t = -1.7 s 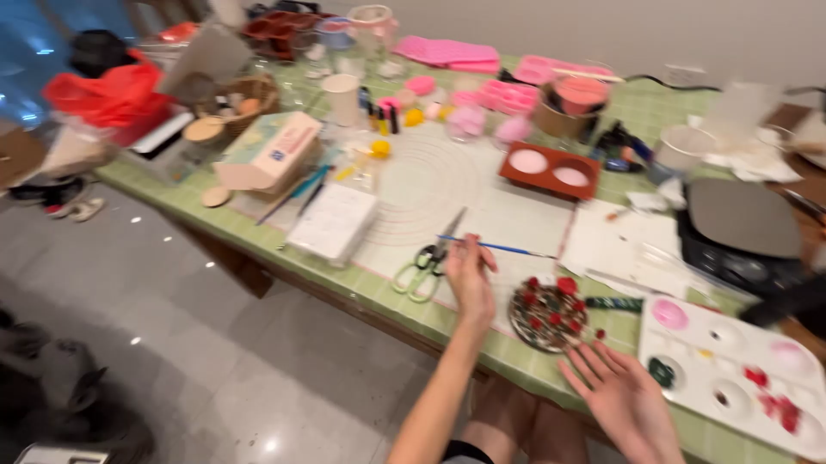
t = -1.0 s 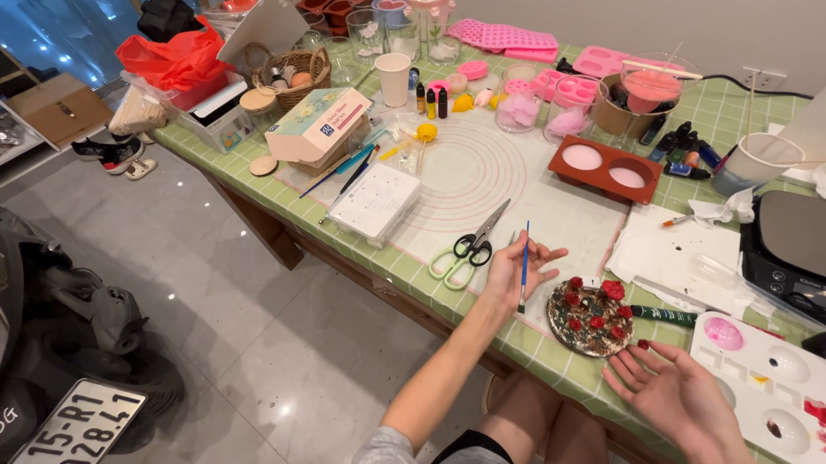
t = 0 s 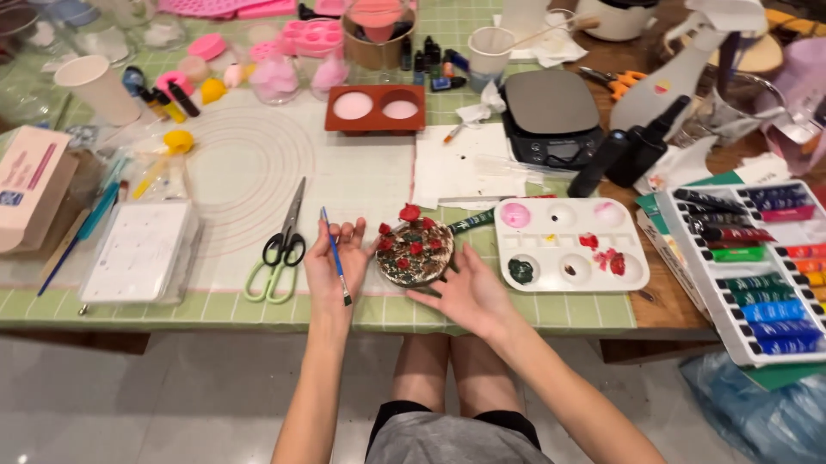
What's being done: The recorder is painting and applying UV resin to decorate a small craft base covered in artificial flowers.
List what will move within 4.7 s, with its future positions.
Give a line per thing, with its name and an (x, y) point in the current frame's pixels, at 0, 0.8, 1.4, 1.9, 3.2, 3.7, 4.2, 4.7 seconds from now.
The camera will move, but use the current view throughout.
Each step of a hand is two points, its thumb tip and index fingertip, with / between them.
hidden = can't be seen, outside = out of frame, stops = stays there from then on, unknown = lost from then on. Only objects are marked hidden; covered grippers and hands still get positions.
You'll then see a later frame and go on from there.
blue paintbrush: (336, 256) (396, 230) (480, 249) (489, 270) (553, 291) (554, 294) (532, 297) (510, 217)
round craft base with red flowers: (413, 250) (572, 285) (600, 294) (576, 287) (576, 291) (578, 289) (579, 287) (569, 310)
left hand: (320, 222)/(332, 235) (359, 190)/(386, 206) (481, 243)/(488, 253) (494, 268)/(498, 272) (556, 290)/(560, 294) (547, 298)/(561, 291) (522, 297)/(539, 296) (493, 189)/(509, 214)
right hand: (465, 244)/(432, 238) (621, 287)/(574, 259) (652, 296)/(604, 262) (627, 276)/(568, 246) (624, 280)/(575, 249) (628, 279)/(579, 253) (630, 283)/(582, 247) (629, 282)/(551, 250)

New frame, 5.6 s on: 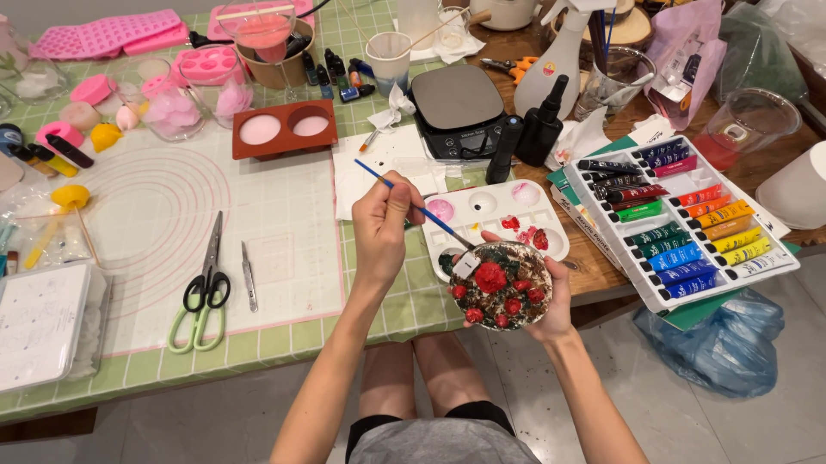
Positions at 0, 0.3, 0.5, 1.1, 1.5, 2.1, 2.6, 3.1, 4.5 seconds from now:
blue paintbrush: (416, 206) (438, 191) (451, 191) (454, 181) (462, 189) (490, 259) (485, 281) (507, 308) (483, 294)
round craft base with red flowers: (501, 286) (493, 283) (494, 283) (491, 282) (489, 281) (512, 264) (507, 256) stops
left hand: (405, 182)/(419, 206) (434, 171)/(445, 197) (452, 177)/(457, 200) (448, 157)/(454, 185) (454, 162)/(461, 189) (500, 255)/(502, 256) (501, 280)/(501, 282) (519, 294)/(516, 299) (485, 295)/(488, 290)
right hand: (548, 254)/(482, 236) (540, 249)/(482, 238) (540, 248)/(478, 237) (533, 244)/(471, 237) (532, 242)/(471, 233) (543, 250)/(499, 229) (548, 250)/(504, 229) (560, 260)/(498, 243) (562, 256)/(511, 230)

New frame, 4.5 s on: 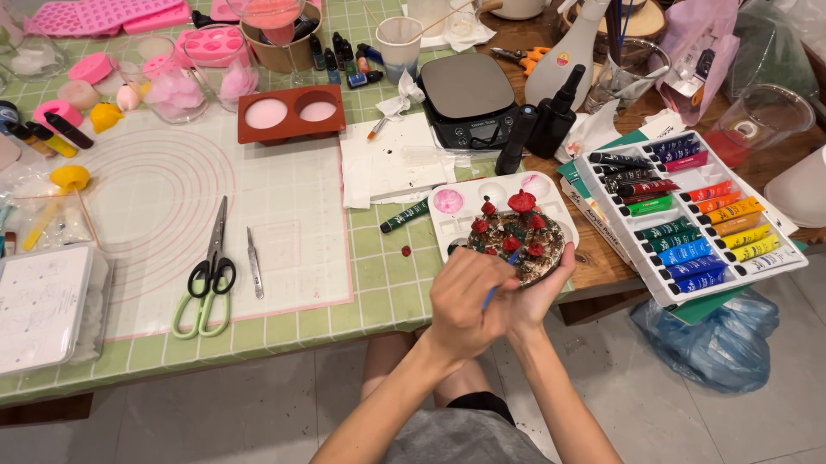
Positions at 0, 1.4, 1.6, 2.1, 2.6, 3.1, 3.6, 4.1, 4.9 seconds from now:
blue paintbrush: (499, 281) (482, 299) (481, 295) (509, 296) (438, 221) (470, 182) (477, 173) (478, 171) (380, 142)
round craft base with red flowers: (519, 246) (518, 244) (520, 246) (537, 240) (545, 249) (517, 262) (518, 263) (506, 261) (492, 269)
left hand: (501, 282)/(505, 277) (488, 288)/(491, 293) (494, 289)/(494, 293) (510, 299)/(512, 300) (428, 212)/(445, 222) (460, 149)/(466, 175) (477, 144)/(480, 175) (485, 145)/(479, 175) (345, 122)/(365, 132)
right hand: (574, 247)/(523, 219) (574, 248)/(522, 213) (577, 248)/(528, 214) (591, 243)/(539, 206) (592, 239)/(538, 207) (570, 234)/(510, 212) (565, 233)/(507, 214) (560, 233)/(502, 214) (536, 234)/(475, 227)

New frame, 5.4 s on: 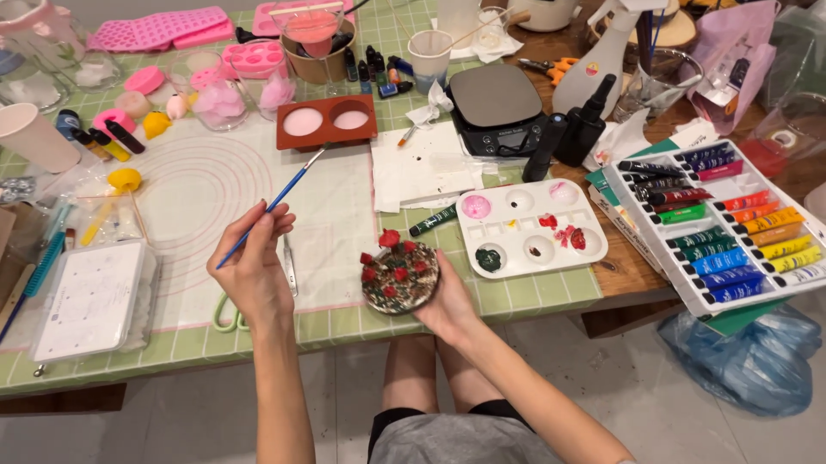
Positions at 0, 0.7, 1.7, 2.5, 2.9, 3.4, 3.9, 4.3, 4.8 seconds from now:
blue paintbrush: (272, 206) (290, 198) (326, 183) (457, 227) (510, 232) (507, 224) (440, 205) stops
round craft base with red flowers: (399, 276) (378, 272) stops
small loose red flower: hidden hidden hidden hidden hidden hidden (548, 226) (479, 252) (459, 261)
left hand: (265, 219)/(262, 204) (268, 225)/(267, 213) (319, 218)/(318, 206) (446, 251)/(445, 240) (475, 239)/(477, 230) (478, 222)/(477, 217) (442, 112)/(445, 95) (539, 101)/(538, 72) (584, 133)/(576, 105)
right hand: (438, 251)/(402, 249) (444, 259)/(426, 255) (430, 254)/(433, 233) (460, 279)/(452, 263) (466, 310)/(462, 282) (474, 300)/(474, 284) (563, 234)/(556, 217) (480, 264)/(477, 252) (486, 298)/(474, 262)

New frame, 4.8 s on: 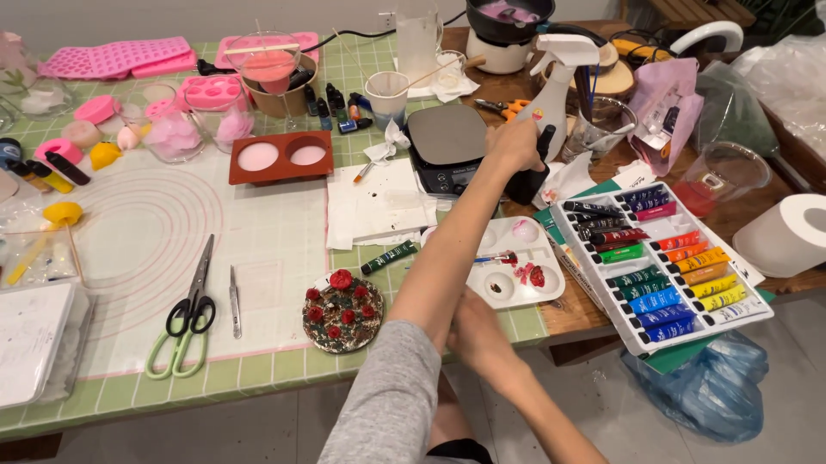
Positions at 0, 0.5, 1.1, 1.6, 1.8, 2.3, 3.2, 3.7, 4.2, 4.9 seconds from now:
black UV resin bottle: (528, 178) (418, 110) (423, 268) (442, 307) (445, 325) (426, 337) (372, 308) (355, 339) (316, 293) (346, 216)
black nozzle bottle cap: (545, 140) (390, 33) (427, 226) (428, 255) (429, 268) (431, 301) (403, 265) (392, 268) (375, 208) (415, 276)
small loose red flower: (418, 294) (403, 301) (406, 299) stops
left hand: (541, 169)/(533, 143) (438, 53)/(421, 54) (459, 282)/(417, 231) (462, 316)/(433, 275) (462, 341)/(441, 293) (458, 368)/(446, 307) (397, 312)/(394, 284) (374, 316)/(396, 303) (329, 247)/(362, 254) (349, 232)/(360, 207)
right hand: (447, 330)/(435, 294) (412, 299)/(406, 287) (446, 208)/(441, 216) (482, 216)/(499, 266) (474, 222)/(502, 273) (447, 275)/(450, 260) (441, 231)/(471, 239) (435, 276)/(426, 256) (431, 222)/(417, 203) (431, 294)/(424, 282)

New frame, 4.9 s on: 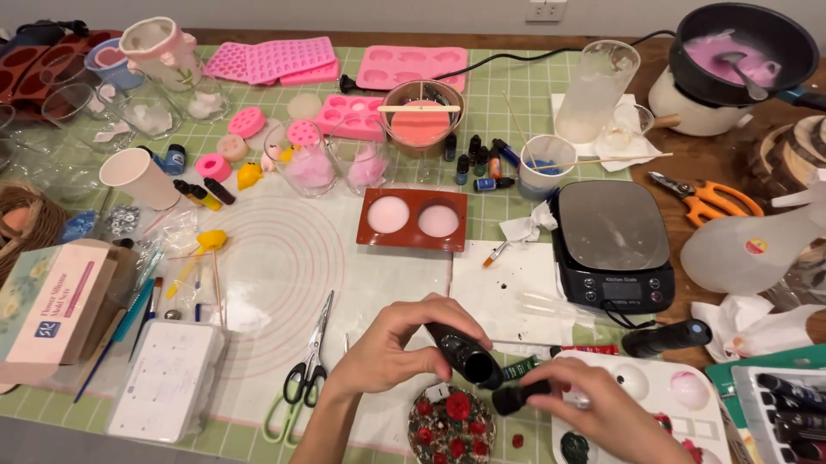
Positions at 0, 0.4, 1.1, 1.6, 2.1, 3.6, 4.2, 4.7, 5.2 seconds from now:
black UV resin bottle: (458, 351) (455, 353) outside outside outside outside outside outside outside
black nozzle bottle cap: (519, 396) (561, 334) outside outside outside outside outside outside hidden
left hand: (460, 376)/(475, 335) (475, 375)/(472, 330) outside outside outside outside outside outside outside
right hand: (530, 407)/(521, 383) (595, 343)/(582, 315) outside outside outside outside outside outside outside

